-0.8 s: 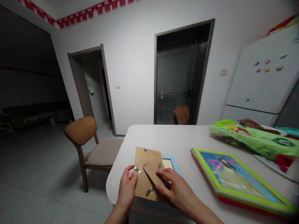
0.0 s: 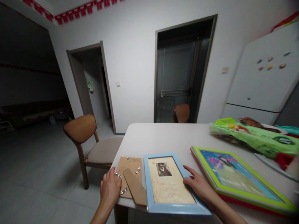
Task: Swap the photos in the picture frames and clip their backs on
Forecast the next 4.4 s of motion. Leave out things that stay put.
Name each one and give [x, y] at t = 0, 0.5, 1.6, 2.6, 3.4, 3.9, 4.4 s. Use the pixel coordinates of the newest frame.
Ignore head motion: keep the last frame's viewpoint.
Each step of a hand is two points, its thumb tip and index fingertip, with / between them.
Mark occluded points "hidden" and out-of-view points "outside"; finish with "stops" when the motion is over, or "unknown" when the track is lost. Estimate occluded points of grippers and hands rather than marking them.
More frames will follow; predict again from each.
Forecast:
brown backing board with stand: [130, 178] [126, 178] [126, 178] [126, 178] [126, 178] [127, 176] [170, 183]
pink portrait photo with cream back: [169, 180] [164, 170] [146, 178] [174, 183] [167, 183] [172, 184] hidden
left hand: [119, 178]/[117, 167] [173, 192]/[175, 171] [142, 198]/[141, 180] [160, 203]/[157, 182] [144, 210]/[145, 185] [123, 196]/[122, 179] [168, 209]/[166, 184]
right hand: [187, 178]/[184, 165] [182, 174]/[184, 161] [159, 178]/[158, 169] [183, 174]/[178, 165] [169, 175]/[168, 167] [137, 197]/[131, 179] [189, 201]/[180, 188]

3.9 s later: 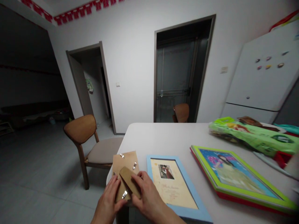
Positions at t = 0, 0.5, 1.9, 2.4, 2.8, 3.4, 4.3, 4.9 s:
light blue picture frame: [172, 185] [169, 183] [166, 178] [164, 178] [165, 178] [165, 180] [185, 164] [240, 163]
brown backing board with stand: [127, 175] [169, 181] [165, 177] [163, 173] [162, 173] [162, 178] [189, 155] hidden
pink portrait photo with cream back: [171, 183] hidden hidden hidden hidden hidden hidden [241, 162]
left hand: [123, 196]/[122, 179] [168, 207]/[165, 183] [167, 209]/[163, 194] [166, 209]/[162, 196] [166, 210]/[162, 193] [166, 212]/[161, 197] [187, 188]/[179, 179] [234, 176]/[220, 167]
right hand: [137, 196]/[131, 178] [189, 200]/[180, 187] [178, 175]/[174, 172] [173, 199]/[165, 199] [158, 176]/[154, 178] [158, 158]/[157, 160] [187, 171]/[178, 164] [265, 166]/[250, 156]

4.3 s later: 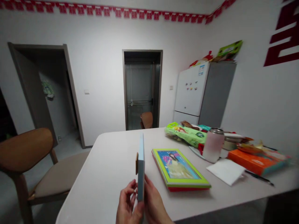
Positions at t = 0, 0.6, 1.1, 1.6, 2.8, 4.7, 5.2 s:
light blue picture frame: [141, 171] [179, 160] [177, 163] [132, 153] [123, 157] [132, 152] [135, 209]
brown backing board with stand: [137, 164] hidden hidden hidden hidden hidden [137, 207]
pink portrait photo with cream back: hidden [179, 158] [177, 162] [132, 152] [123, 156] [131, 151] hidden
lime green picture frame: [176, 166] [176, 166] [185, 185] [133, 169] [121, 154] stops
red picture frame: [182, 189] [182, 189] [183, 191] [133, 174] [126, 165] stops
left hand: [138, 198]/[135, 189] [175, 172]/[168, 166] [170, 178]/[159, 169] [121, 160]/[118, 158] [114, 143]/[121, 157] [123, 171]/[120, 162] [123, 200]/[125, 184]
right hand: [143, 178]/[138, 172] [191, 158]/[185, 152] [192, 165]/[186, 166] [142, 156]/[139, 157] [135, 143]/[132, 153] [147, 153]/[147, 147] unknown

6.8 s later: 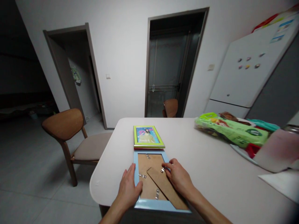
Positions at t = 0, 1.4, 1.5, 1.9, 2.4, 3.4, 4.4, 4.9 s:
light blue picture frame: [156, 179] [155, 181] [156, 181] [156, 182] [164, 163] [172, 189] stops
brown backing board with stand: [156, 177] [153, 182] [154, 182] [155, 182] [143, 177] [113, 185] stops
pink portrait photo with cream back: hidden hidden hidden hidden [163, 162] [170, 187] [140, 182] [139, 180]
left hand: [139, 182]/[135, 165] [140, 186]/[134, 167] [140, 185]/[134, 167] [139, 186]/[134, 167] [137, 172]/[137, 170] [130, 180]/[128, 166] [126, 195]/[124, 181] [141, 208]/[144, 180]
right hand: [167, 168]/[163, 165] [152, 180]/[147, 178] [160, 195]/[154, 193] [158, 190]/[154, 178] [150, 179]/[146, 172] [182, 175]/[183, 162] [183, 173]/[183, 165] [151, 177]/[148, 165]

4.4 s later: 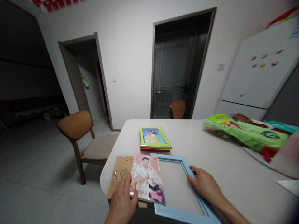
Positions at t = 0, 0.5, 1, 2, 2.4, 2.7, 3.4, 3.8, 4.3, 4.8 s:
light blue picture frame: [178, 185] [177, 185] [177, 185] [177, 185] [177, 185] [177, 185] [171, 184] [166, 180] [163, 177] [166, 178]
brown backing board with stand: [121, 177] [121, 177] [121, 177] [121, 177] [127, 178] [129, 176] [183, 183] [168, 177] [163, 174] [166, 176]
pink portrait photo with cream back: [147, 178] [147, 176] [163, 174] [174, 184] [178, 183] [178, 183] [178, 183] hidden hidden hidden
left hand: [134, 190]/[132, 178] [148, 203]/[151, 177] [155, 176]/[150, 167] outside/[162, 189] [113, 200]/[119, 180] [121, 196]/[123, 183] outside/[171, 191] [166, 218]/[159, 183] [165, 215]/[162, 198] [163, 214]/[161, 198]
right hand: [190, 173]/[190, 166] [158, 174]/[155, 164] [175, 168]/[170, 161] [178, 170]/[179, 165] [148, 179]/[146, 168] [135, 192]/[135, 177] [199, 195]/[192, 184] [183, 190]/[176, 183] [177, 190]/[171, 181] [177, 171]/[174, 172]

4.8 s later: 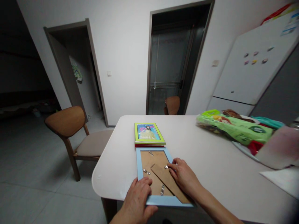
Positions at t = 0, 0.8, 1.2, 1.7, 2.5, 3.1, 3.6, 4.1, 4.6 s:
light blue picture frame: [159, 175] [158, 175] [157, 174] [156, 176] [157, 174] [162, 175] [190, 168] [223, 162] [217, 165]
pink portrait photo with cream back: hidden hidden hidden hidden hidden hidden [197, 167] [233, 163] [219, 162]
left hand: [155, 211]/[153, 196] [153, 210]/[152, 194] [154, 212]/[153, 190] [154, 213]/[152, 194] [152, 209]/[152, 196] [156, 207]/[159, 193] [189, 177]/[169, 157] [214, 178]/[204, 163] [186, 165]/[179, 154]
right hand: [170, 167]/[167, 168] [153, 153]/[153, 156] [151, 151]/[152, 152] [146, 167]/[147, 170] [167, 197]/[157, 197] [190, 176]/[184, 165] [209, 171]/[206, 163] unknown

